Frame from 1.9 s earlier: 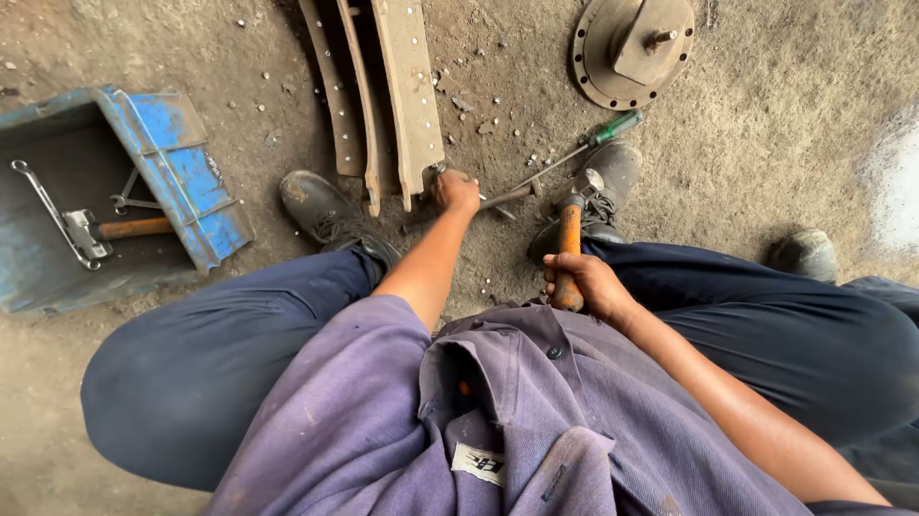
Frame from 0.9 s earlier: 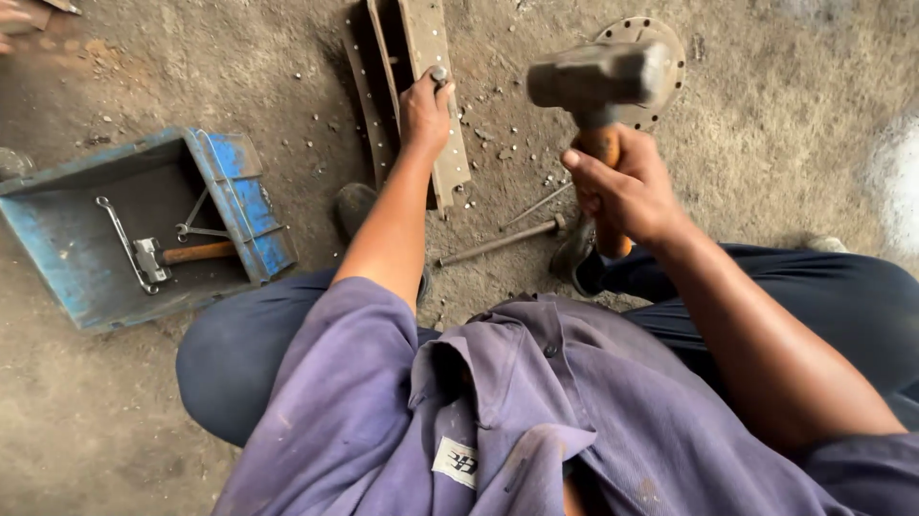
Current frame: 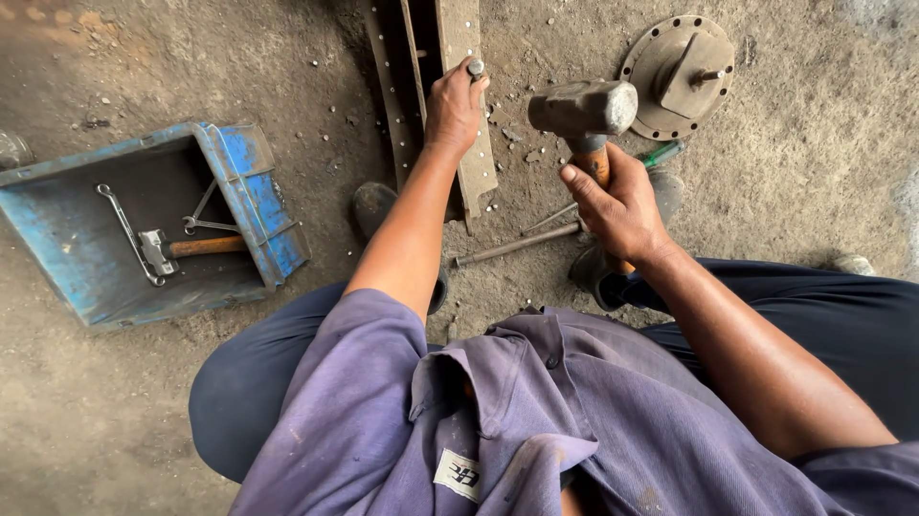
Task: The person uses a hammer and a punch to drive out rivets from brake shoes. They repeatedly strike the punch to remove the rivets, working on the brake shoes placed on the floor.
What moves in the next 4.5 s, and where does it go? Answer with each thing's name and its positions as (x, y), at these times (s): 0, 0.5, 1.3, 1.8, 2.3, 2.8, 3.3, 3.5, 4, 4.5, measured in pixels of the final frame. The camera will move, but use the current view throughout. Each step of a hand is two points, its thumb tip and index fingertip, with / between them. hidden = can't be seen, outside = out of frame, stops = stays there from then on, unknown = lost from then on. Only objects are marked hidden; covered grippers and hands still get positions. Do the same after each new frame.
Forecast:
small sledge hammer with orange wooden handle: (589, 143) (699, 32) (554, 115) (594, 137) (587, 143) (646, 128) (615, 82) (623, 75) (589, 124) (585, 147)
steel punch: (475, 73) (488, 73) (485, 87) (475, 81) (474, 86) (499, 95) (486, 91) (490, 92) (480, 86) (469, 108)
left hand: (479, 75)/(480, 69) (500, 88)/(489, 75) (495, 94)/(481, 70) (490, 90)/(483, 91) (486, 93)/(479, 100) (506, 112)/(497, 100) (497, 103)/(487, 96) (496, 105)/(487, 94) (489, 104)/(480, 102) (481, 119)/(473, 121)
right hand: (565, 171)/(574, 172) (631, 77)/(603, 74) (547, 112)/(552, 146) (553, 150)/(560, 114) (553, 157)/(572, 177) (660, 55)/(649, 57) (606, 69)/(586, 104) (653, 61)/(611, 88) (575, 113)/(572, 153) (579, 137)/(575, 173)

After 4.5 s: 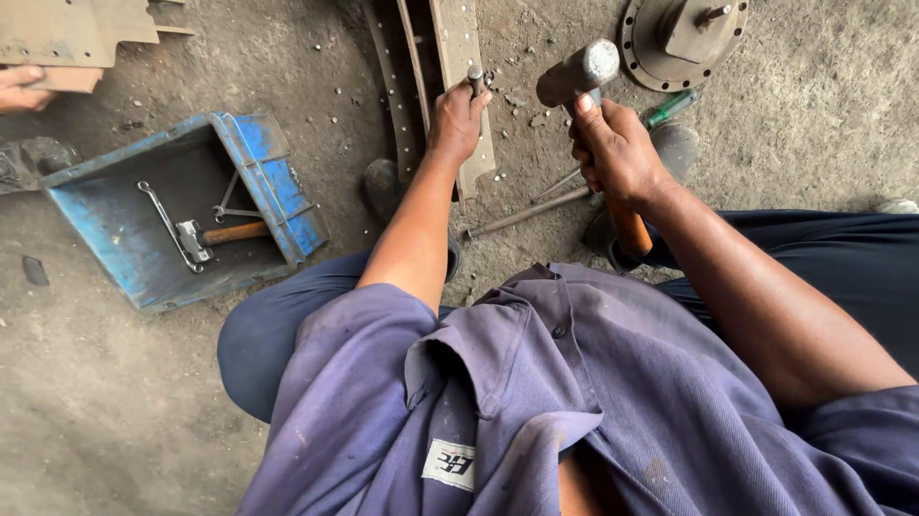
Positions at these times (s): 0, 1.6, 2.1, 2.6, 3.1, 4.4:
small sledge hammer with orange wooden handle: (592, 107) hidden (595, 106) (579, 110) (617, 68) (588, 87)
steel punch: (475, 80) (490, 90) (483, 92) (477, 106) (490, 114) (502, 111)
left hand: (488, 90)/(479, 94) (497, 114)/(486, 103) (492, 115)/(482, 115) (490, 125)/(479, 129) (497, 135)/(489, 134) (495, 114)/(512, 116)

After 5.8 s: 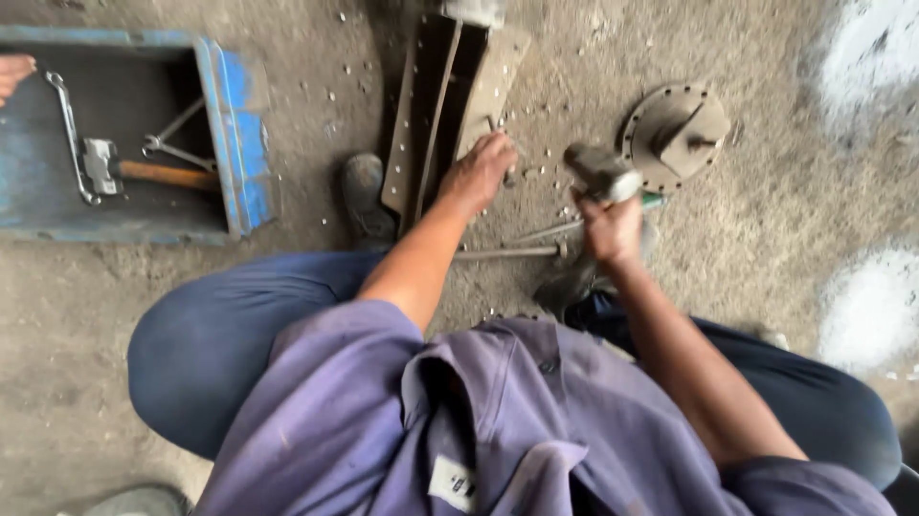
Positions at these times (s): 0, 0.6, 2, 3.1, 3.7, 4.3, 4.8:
small sledge hammer with orange wooden handle: (603, 186) (580, 190) (585, 201) (603, 183) (599, 186) (567, 172) (614, 188)
steel punch: (503, 155) (521, 145) (524, 138) (514, 135) (529, 121) (532, 120) (530, 143)
left hand: (497, 150)/(514, 148) (505, 147)/(523, 131) (539, 134)/(532, 145) (540, 135)/(523, 144) (528, 104)/(530, 103) (557, 102)/(531, 116) (546, 134)/(528, 139)
right hand: (571, 181)/(590, 152) (549, 201)/(565, 200) (549, 217)/(562, 190) (572, 195)/(583, 169) (564, 201)/(576, 176) (572, 177)/(575, 155) (584, 205)/(593, 180)

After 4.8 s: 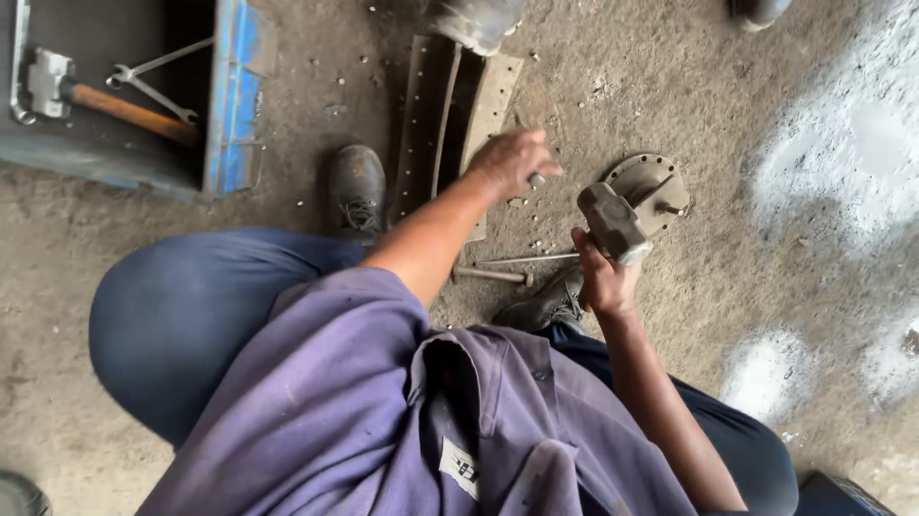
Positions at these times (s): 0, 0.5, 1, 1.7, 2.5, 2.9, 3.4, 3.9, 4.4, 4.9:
small sledge hammer with orange wooden handle: (612, 229) (610, 243) (570, 259) (567, 263) (553, 266) (548, 240) (496, 177) (589, 191) (570, 229) (535, 174)
steel punch: (533, 172) (483, 156) (438, 141) (433, 143) (446, 147) (455, 155) (457, 166) (453, 163) (425, 171) (445, 180)
right hand: (583, 238)/(594, 218) (580, 238)/(591, 239) (540, 266)/(547, 249) (537, 265)/(548, 253) (526, 271)/(529, 275) (537, 242)/(536, 252) (492, 165)/(503, 168) (594, 148)/(575, 158) (555, 139)/(538, 167) (524, 166)/(514, 188)

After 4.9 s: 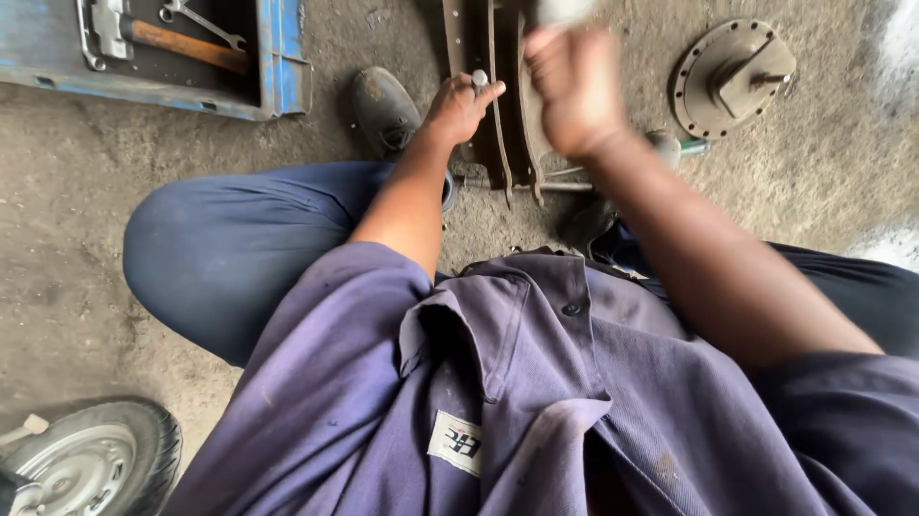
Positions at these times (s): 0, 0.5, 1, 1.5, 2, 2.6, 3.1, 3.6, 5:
small sledge hammer with orange wooden handle: (567, 36) (598, 86) (622, 114) (547, 99) (627, 98) (614, 117) (608, 123) (600, 124) (591, 114)
left hand: (501, 86)/(480, 96) (493, 80)/(474, 99) (502, 91)/(485, 107) (499, 95)/(490, 99) (497, 70)/(474, 100) (493, 86)/(472, 117) stops
right hand: (550, 24)/(546, 62) (591, 17)/(572, 53) outside/(606, 38) (521, 86)/(525, 95) (641, 82)/(610, 117) (619, 107)/(592, 134) (614, 112)/(587, 141) (604, 114)/(579, 143) (601, 102)/(573, 127)

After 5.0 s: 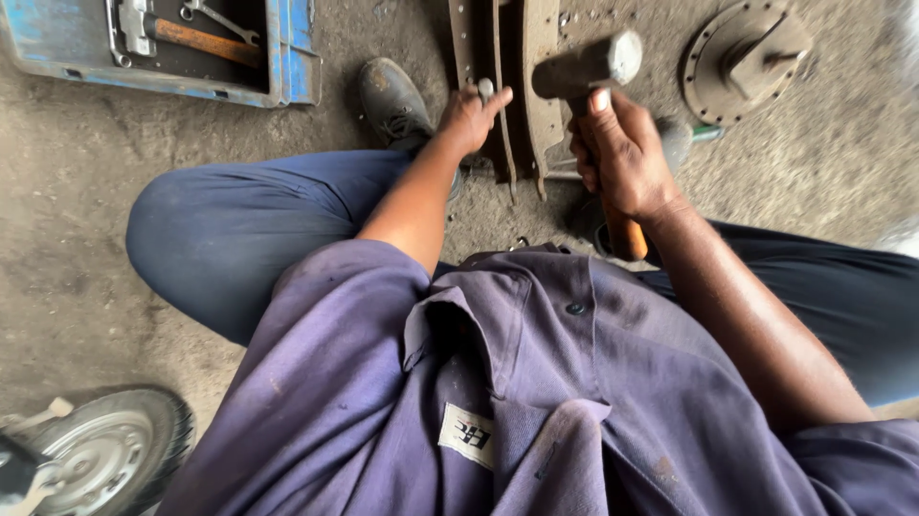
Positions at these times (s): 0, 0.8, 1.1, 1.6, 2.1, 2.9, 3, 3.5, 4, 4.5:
small sledge hammer with orange wooden handle: (595, 100) (596, 63) (607, 98) (598, 100) (594, 104) (604, 21) (635, 42) (568, 41) (595, 74) (599, 73)
steel punch: (485, 90) (462, 51) (446, 50) (445, 52) (450, 55) (470, 65) (472, 66) (468, 59) (444, 38) (419, 20)
left hand: (508, 88)/(485, 110) (490, 50)/(478, 79) (469, 25)/(469, 58) (470, 31)/(471, 72) (473, 30)/(466, 74) (495, 54)/(477, 83) (496, 55)/(482, 78) (488, 46)/(477, 71) (469, 14)/(463, 53) outside/(444, 31)
right hand: (604, 87)/(577, 115) (593, 67)/(579, 97) (605, 89)/(587, 116) (597, 93)/(580, 119) (594, 95)/(577, 126) (616, 26)/(582, 68) outside/(603, 47) (554, 41)/(550, 68) (594, 61)/(579, 94) (595, 58)/(582, 95)

